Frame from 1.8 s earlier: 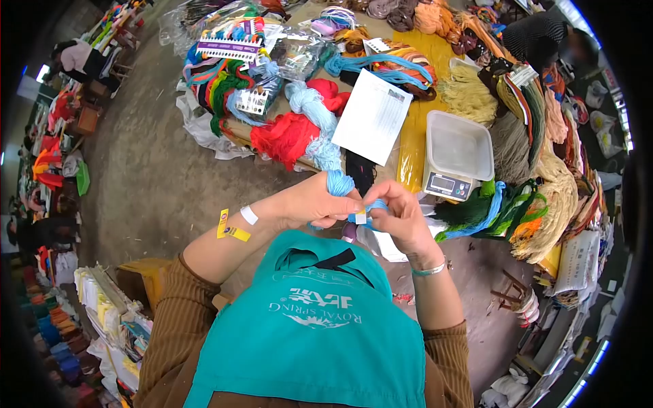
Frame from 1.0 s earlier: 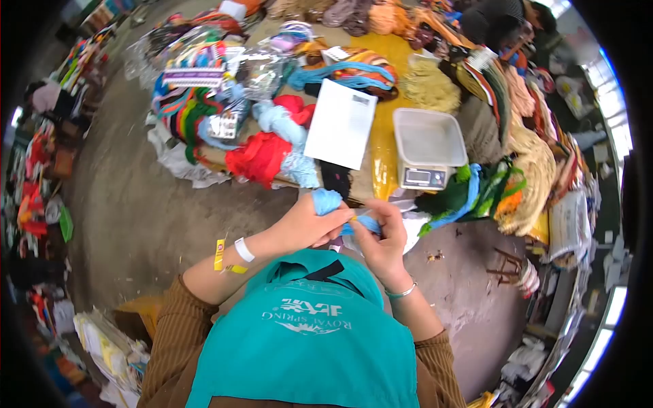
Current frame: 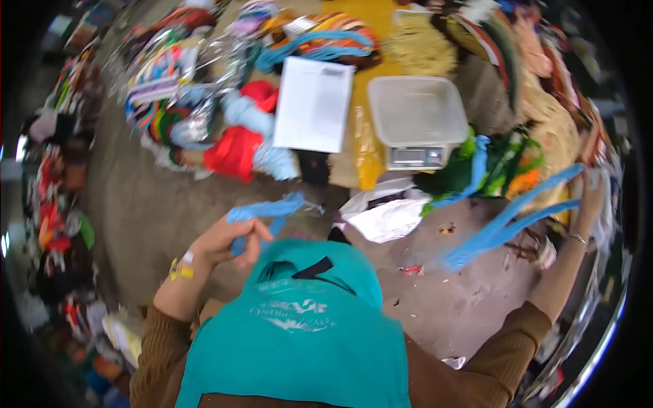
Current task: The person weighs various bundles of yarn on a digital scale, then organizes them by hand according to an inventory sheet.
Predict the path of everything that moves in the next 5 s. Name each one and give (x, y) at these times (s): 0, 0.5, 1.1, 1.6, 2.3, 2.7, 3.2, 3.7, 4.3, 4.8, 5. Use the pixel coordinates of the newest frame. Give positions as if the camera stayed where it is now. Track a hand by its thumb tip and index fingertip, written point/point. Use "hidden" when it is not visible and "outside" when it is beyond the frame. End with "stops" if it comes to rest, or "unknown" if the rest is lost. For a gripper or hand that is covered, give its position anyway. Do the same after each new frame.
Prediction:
thin blue yarn skein: (510, 222) (518, 174) stops
thick blue yarn bundle: (257, 213) (231, 240) (274, 211) (309, 205) (348, 205) (404, 202) (459, 169) (451, 173) stops
large pale blue yarn bundle: (257, 128) (257, 128) (257, 128) (257, 128) (257, 128) (257, 128) (257, 128) (257, 128) (257, 127) (226, 131) (212, 144)
left hand: (249, 221)/(268, 240) (216, 273)/(285, 245) (275, 206)/(277, 207) (310, 212)/(323, 213) (327, 201)/(347, 214) (364, 194)/(374, 177) (300, 202)/(305, 196) (263, 185)/(271, 186) (236, 121)/(228, 109) (213, 141)/(204, 124) (209, 168)/(202, 144)
right hand: (585, 169)/(592, 166) (242, 239)/(210, 196) (281, 222)/(280, 208) (320, 208)/(322, 201) (345, 224)/(362, 187) (423, 196)/(416, 189) (487, 177)/(484, 175) (403, 214)/(401, 215) (384, 231)/(383, 234) (304, 172)/(306, 161) (229, 171)/(204, 148)

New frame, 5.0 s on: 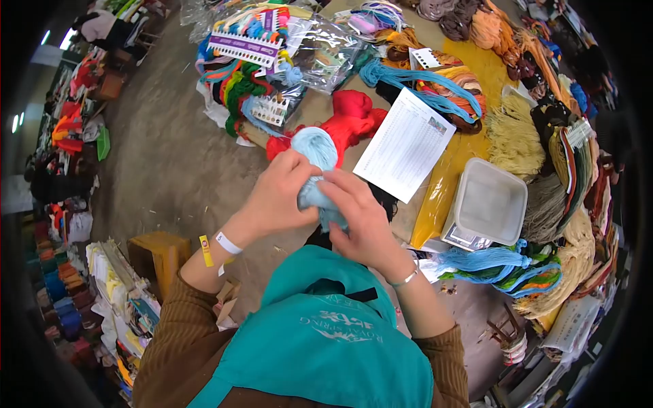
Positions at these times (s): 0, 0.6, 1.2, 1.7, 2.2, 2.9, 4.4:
large pale blue yarn bundle: (317, 168) (324, 258) (298, 297) (297, 286) (279, 324) (270, 280) (308, 280)
left hand: (312, 202)/(314, 172) (315, 270)/(323, 247) (259, 333)/(277, 298) (285, 305)/(287, 292) (257, 349)/(275, 328) (255, 319)/(288, 305) (302, 318)/(317, 286)
right hand: (338, 222)/(325, 190) (349, 279)/(344, 260) (331, 286)/(328, 271) (298, 315)/(297, 276) (289, 358)/(274, 342) (315, 279)/(307, 267) (333, 309)/(329, 311)

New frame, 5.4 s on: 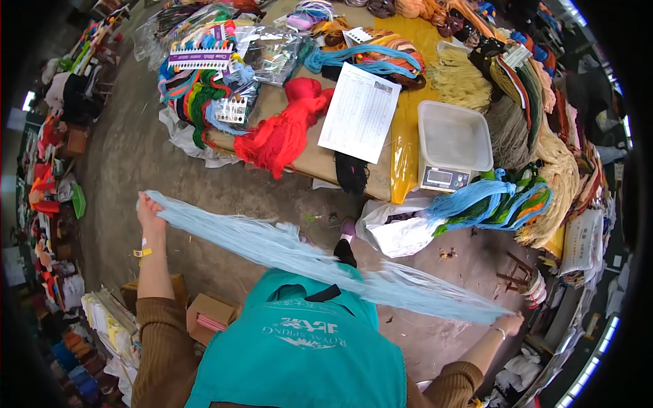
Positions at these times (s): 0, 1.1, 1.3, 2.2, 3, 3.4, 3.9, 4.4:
large pale blue yarn bundle: (235, 233) (256, 217) (273, 222) (288, 209) (323, 204) (401, 166) (433, 166) (432, 165)
small pale blue yarn skein: (439, 296) (572, 156) (562, 126) (463, 143) (460, 142) (469, 148) stops
left hand: (140, 189)/(148, 196) (195, 195)/(202, 201) (219, 204)/(227, 210) (222, 211)/(258, 195) (281, 211)/(321, 183) (437, 166)/(435, 175) (464, 173)/(460, 176) (457, 166)/(458, 170)

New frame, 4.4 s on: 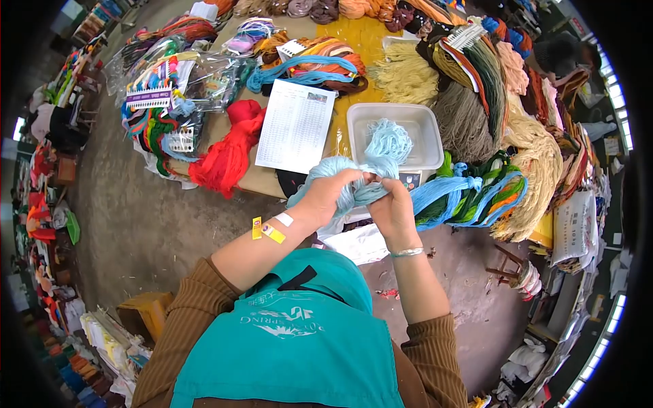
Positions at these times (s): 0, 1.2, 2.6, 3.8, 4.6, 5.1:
large pale blue yarn bundle: (329, 177) (173, 271) (205, 253) (199, 248) (236, 231) (234, 240)
small pale blue yarn skein: (386, 151) (504, 108) (392, 144) stops
left hand: (360, 174)/(363, 178) (137, 283)/(140, 281) (176, 245)/(182, 249) (174, 247)/(194, 235) (249, 232)/(261, 217) (234, 240)/(254, 224)

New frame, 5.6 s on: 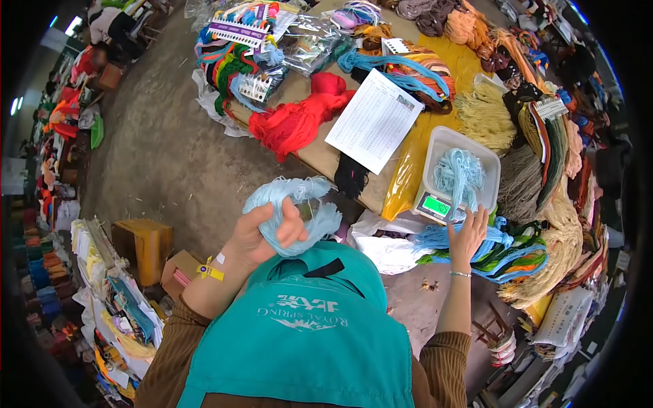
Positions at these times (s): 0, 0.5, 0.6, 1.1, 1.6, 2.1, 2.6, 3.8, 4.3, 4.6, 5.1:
large pale blue yarn bundle: (286, 209) (280, 213) (280, 214) (274, 207) (186, 201) (229, 175) (253, 201) (293, 208) (292, 209) (297, 211) (301, 202)
small pale blue yarn skein: (459, 176) (459, 176) (459, 176) (461, 176) (589, 242) (284, 192) hidden hidden (322, 225) (325, 232) (329, 224)
yellow label sticker: (224, 261) (224, 261) (224, 261) (224, 261) (224, 261) (224, 261) (224, 261) (264, 244) (320, 251) (322, 246) (331, 237)
left hand: (261, 205)/(299, 202) (264, 209)/(292, 208) (261, 211)/(285, 212) (237, 206)/(245, 225) (138, 203)/(190, 105) (262, 169)/(287, 181) (291, 234)/(283, 238) (317, 244)/(312, 249) (312, 232)/(306, 241) (313, 231)/(312, 237) (320, 223)/(306, 236)
right hand: (454, 226)/(470, 211) (456, 223)/(467, 211) (457, 223)/(465, 210) (473, 207)/(476, 203) unknown

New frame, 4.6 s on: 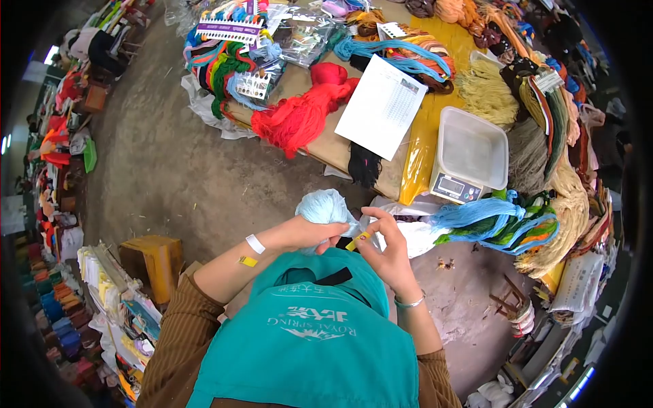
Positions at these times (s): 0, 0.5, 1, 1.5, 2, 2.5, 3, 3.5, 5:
large pale blue yarn bundle: (324, 208) (330, 199) (332, 191) (304, 159) (239, 148) (219, 141) (243, 152) (240, 152) (361, 206)
small pale blue yarn skein: (355, 226) (360, 217) (361, 211) (362, 202) (337, 205) (330, 180) (328, 195) (341, 181) (541, 252)
yellow label sticker: (358, 241) (369, 230) (362, 222) (339, 184) (258, 127) hidden hidden hidden hidden
left hand: (345, 227)/(343, 233) (353, 218)/(340, 233) (359, 211)/(357, 218) (347, 161)/(352, 166) (324, 147)/(324, 121) (291, 139)/(279, 151) (297, 139)/(288, 169) (307, 139)/(301, 176) (331, 231)/(369, 215)
right hand: (361, 244)/(371, 238) (369, 236)/(379, 227) (368, 222)/(376, 208) (353, 181)/(366, 141) (342, 110)/(330, 81) (321, 143)/(305, 98) (302, 176)/(301, 163) (333, 136)/(350, 116) (593, 233)/(599, 231)

